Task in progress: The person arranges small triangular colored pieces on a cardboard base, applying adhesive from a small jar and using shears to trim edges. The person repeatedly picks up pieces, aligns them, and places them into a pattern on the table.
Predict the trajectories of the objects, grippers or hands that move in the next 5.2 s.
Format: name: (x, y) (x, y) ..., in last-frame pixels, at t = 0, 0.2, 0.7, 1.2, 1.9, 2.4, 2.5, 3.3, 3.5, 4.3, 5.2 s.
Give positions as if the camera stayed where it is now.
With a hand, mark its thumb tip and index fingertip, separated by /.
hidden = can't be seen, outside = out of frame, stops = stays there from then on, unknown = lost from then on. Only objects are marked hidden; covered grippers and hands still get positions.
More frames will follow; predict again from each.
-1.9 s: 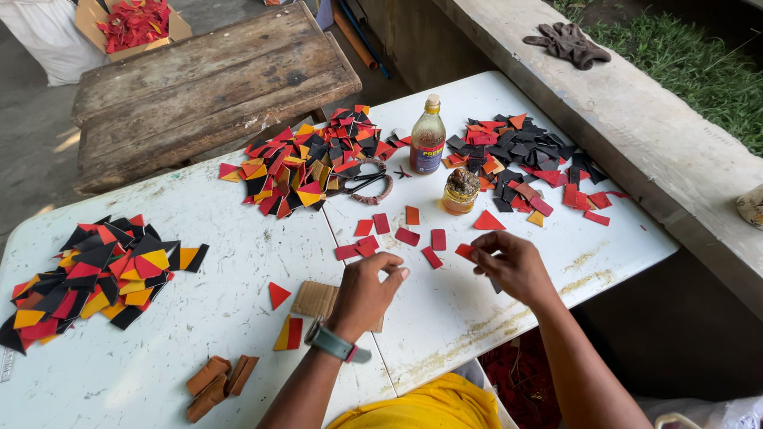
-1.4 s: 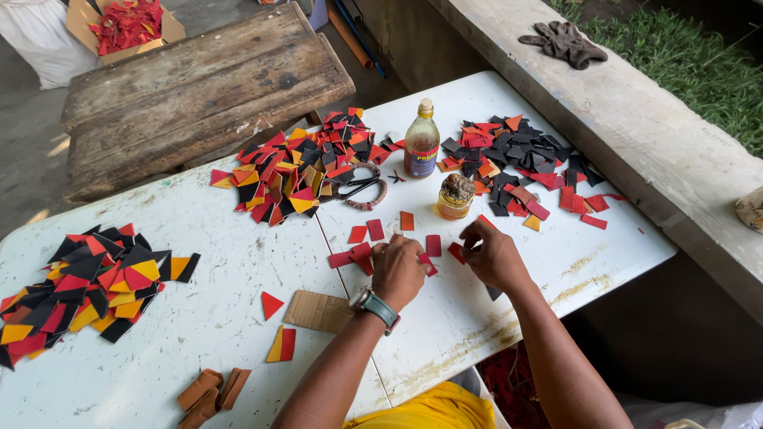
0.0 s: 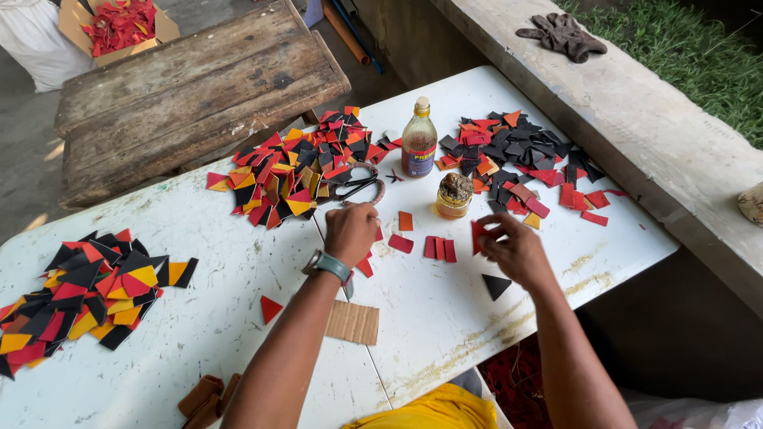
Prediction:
red triangular piece: (478, 237) (462, 247) (456, 250) stops
orange rectangular piece: (405, 220) (408, 221) (425, 236) (429, 257) (468, 252) stops
dark red rectangular piece: (401, 243) (401, 243) (401, 243) (404, 243) (409, 243) (425, 256) (428, 257) (478, 246) (478, 254) hidden (471, 251)
dark red rectangular piece: (359, 254) (359, 254) (359, 254) (359, 254) (359, 254) (359, 254) (359, 254) (364, 250) (366, 251) (413, 273) (479, 246)
left hand: (379, 221)/(375, 218) (403, 222)/(404, 215) (416, 232)/(418, 227) (430, 252)/(428, 240) (401, 247)/(406, 238) (412, 257)/(414, 251) (416, 261)/(417, 255) (365, 236)/(359, 229) (367, 234)/(364, 227) (404, 266)/(405, 258) (352, 246)/(348, 239)
right hand: (482, 239)/(482, 225) (467, 243)/(467, 235) (464, 238)/(467, 232) (439, 249)/(431, 242) (469, 247)/(478, 242) (432, 271)/(429, 238) (431, 271)/(428, 244) (483, 247)/(483, 246) (484, 259)/(487, 252) (423, 277)/(423, 248) (484, 243)/(485, 235)

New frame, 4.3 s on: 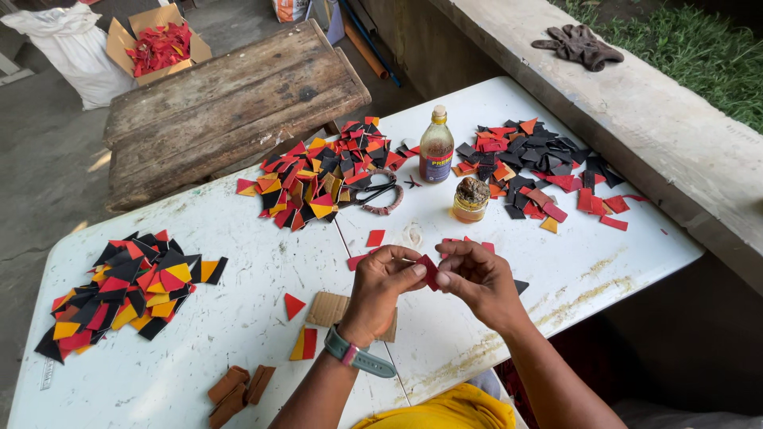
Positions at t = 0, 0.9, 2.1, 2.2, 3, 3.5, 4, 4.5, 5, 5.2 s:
dark red rectangular piece: (429, 272) (494, 247) (489, 252) stops
red tapered piece: (374, 238) (374, 238) (371, 248) (381, 257) (417, 268) (507, 248) (490, 253) stops
red tapered piece: (382, 265) (382, 265) (403, 258) (402, 260) (419, 270) (507, 250) (484, 254) stops
crimson rectangular piece: (394, 233) (394, 233) (394, 233) (394, 233) (394, 233) (394, 233) (394, 233) (378, 271) (393, 272) (409, 267)
crimson rectangular piece: (356, 262) (356, 262) (356, 262) (356, 262) (356, 262) (360, 261) (362, 260) (358, 258) (389, 271) (389, 261)
left hand: (420, 265)/(421, 257) (369, 246)/(365, 239) (376, 248)/(370, 239) (389, 265)/(383, 247) (414, 281)/(412, 259) (373, 248)/(366, 233) (365, 266)/(360, 254) (363, 264)/(357, 229) (386, 277)/(378, 241) (384, 274)/(374, 259)
right hand: (439, 276)/(438, 248) (499, 244)/(501, 237) (410, 252)/(403, 245) (413, 256)/(400, 248) (421, 270)/(418, 260) (509, 253)/(515, 239) (403, 253)/(404, 247) (405, 265)/(402, 260) (415, 259)/(406, 254) (432, 258)/(427, 255)

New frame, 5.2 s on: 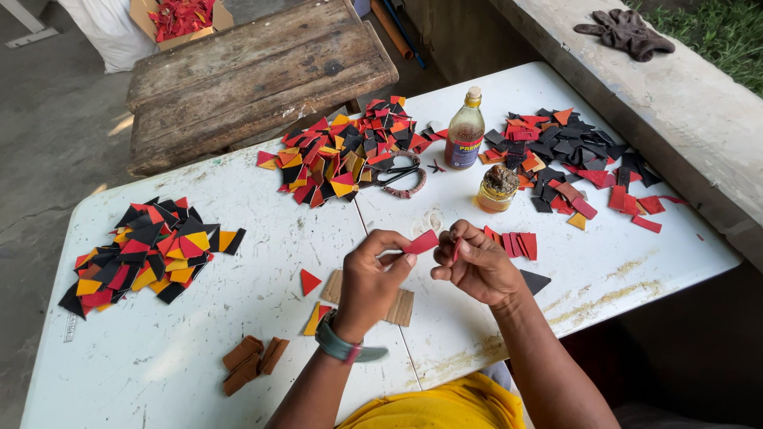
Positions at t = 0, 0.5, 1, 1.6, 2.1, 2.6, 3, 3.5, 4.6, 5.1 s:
crimson rectangular piece: (455, 250) (466, 249) (457, 256) (427, 271) (435, 271) (427, 268) (549, 236) (541, 240) stops
crimson rectangular piece: (422, 243) (404, 233) (409, 250) (424, 274) (435, 273) (427, 268) (549, 236) (543, 236) stops
left hand: (413, 256)/(405, 240) (386, 247)/(388, 242) (398, 262)/(398, 236) (409, 254)/(403, 224) (425, 259)/(418, 233) (428, 260)/(428, 258) (412, 259)/(409, 245) (304, 275)/(300, 260) (212, 349)/(211, 336) (300, 385)/(255, 329)
right hand: (464, 244)/(459, 240) (474, 242)/(467, 238) (466, 246)/(454, 238) (431, 267)/(419, 269) (436, 266)/(426, 273) (439, 271)/(434, 265) (556, 235)/(556, 235) (559, 250)/(564, 245) (590, 243)/(595, 241) (605, 240)/(606, 237)

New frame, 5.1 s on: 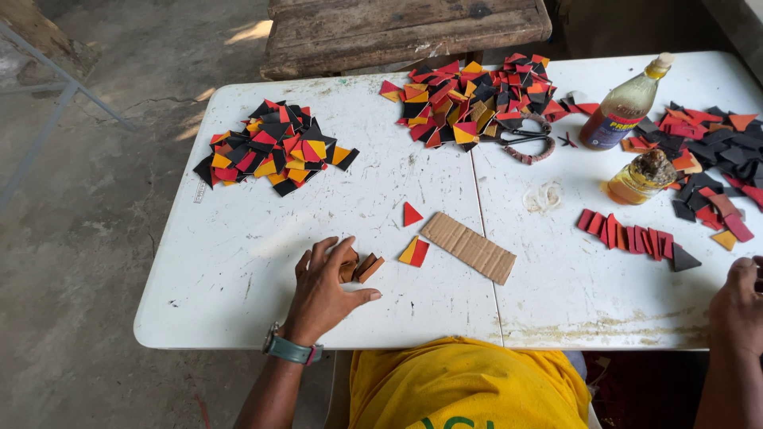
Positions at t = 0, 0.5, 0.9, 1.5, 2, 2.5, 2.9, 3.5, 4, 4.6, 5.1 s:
bunch of brown leather pieces: (355, 267) (324, 272) (350, 266) (362, 243) (631, 317) (633, 294) (641, 267) (641, 267) (641, 267) (641, 267) (631, 295)
heap of red, yellow and black patches: (444, 105) (444, 105) (444, 105) (444, 105) (444, 105) (444, 105) (444, 105) (450, 98) (450, 104) (436, 165) (446, 169)
left hand: (379, 299)/(352, 237) (401, 271)/(390, 237) (376, 309)/(335, 227) (366, 245)/(359, 241) (614, 328)/(613, 313) (594, 329)/(613, 272) (441, 258)/(433, 248) (461, 85)/(426, 46) (472, 98)/(448, 64) (464, 174)/(446, 135) (457, 149)/(435, 120)
right hand: (748, 266)/(747, 264) (692, 276)/(697, 281) (468, 290)/(464, 261) (495, 296)/(491, 278) (671, 272)/(686, 258) (669, 239)/(688, 226) (564, 187)/(572, 175) (492, 159)/(524, 122) (533, 166)/(557, 126) (654, 238)/(662, 213) (581, 298)/(592, 277)

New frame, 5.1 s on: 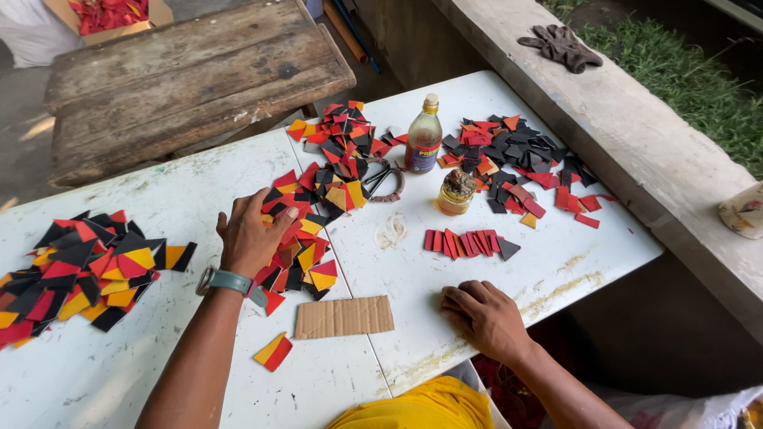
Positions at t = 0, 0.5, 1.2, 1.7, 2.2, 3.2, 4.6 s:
corrugated cardboard strip: (343, 317) (343, 317) (334, 327) (346, 358) (334, 348) (332, 346) (353, 332)
red and yellow patch: (273, 352) (273, 352) (259, 357) (240, 366) (263, 342) (300, 337) (321, 351)
bunch of brown leather pieces: (459, 312) (403, 210) (402, 225) stops
heap of red, yellow and black patches: (296, 232) (283, 242) stops
left hand: (296, 213)/(267, 190) (242, 281)/(226, 266) (280, 350)/(272, 335) (259, 363)/(244, 352) (271, 334)/(265, 321) (297, 334)/(282, 308) (322, 364)/(303, 338)
right hand: (444, 314)/(446, 291) (392, 218)/(390, 202) (357, 354)/(347, 312) (397, 285)/(399, 258) (344, 370)/(332, 340) (328, 324)/(321, 308) (364, 369)/(363, 307)

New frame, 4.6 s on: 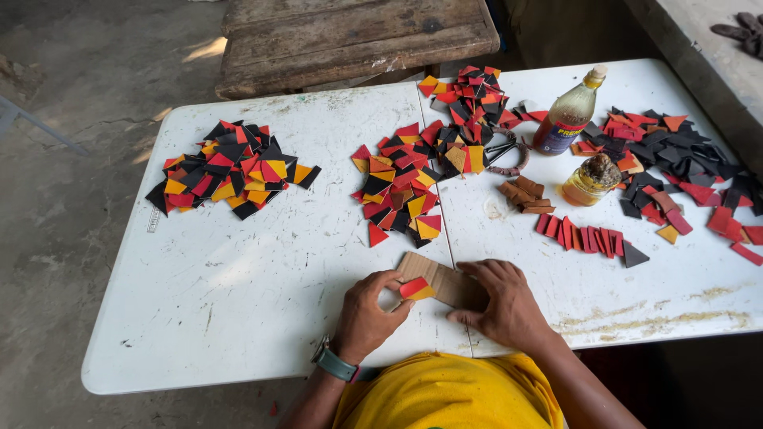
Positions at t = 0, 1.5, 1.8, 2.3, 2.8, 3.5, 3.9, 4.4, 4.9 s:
corrugated cardboard strip: (445, 284) (426, 292) (425, 295) (429, 294) (434, 290) (466, 279) stops
red and yellow patch: (416, 288) (414, 287) (460, 268) stops
left hand: (410, 302)/(398, 273) (397, 280)/(393, 252) (407, 270)/(416, 251) (414, 269)/(422, 255) (370, 292)/(364, 278) (413, 302)/(405, 274) (403, 302)/(399, 285) (402, 298)/(398, 281) (414, 294)/(409, 281)
right hand: (449, 319)/(460, 262) (443, 344)/(450, 311) (439, 339)/(445, 308) (444, 341)/(449, 312) (447, 341)/(453, 314) (470, 329)/(486, 280) (463, 315)/(487, 266) (470, 305)/(488, 267) (479, 304)/(497, 266)

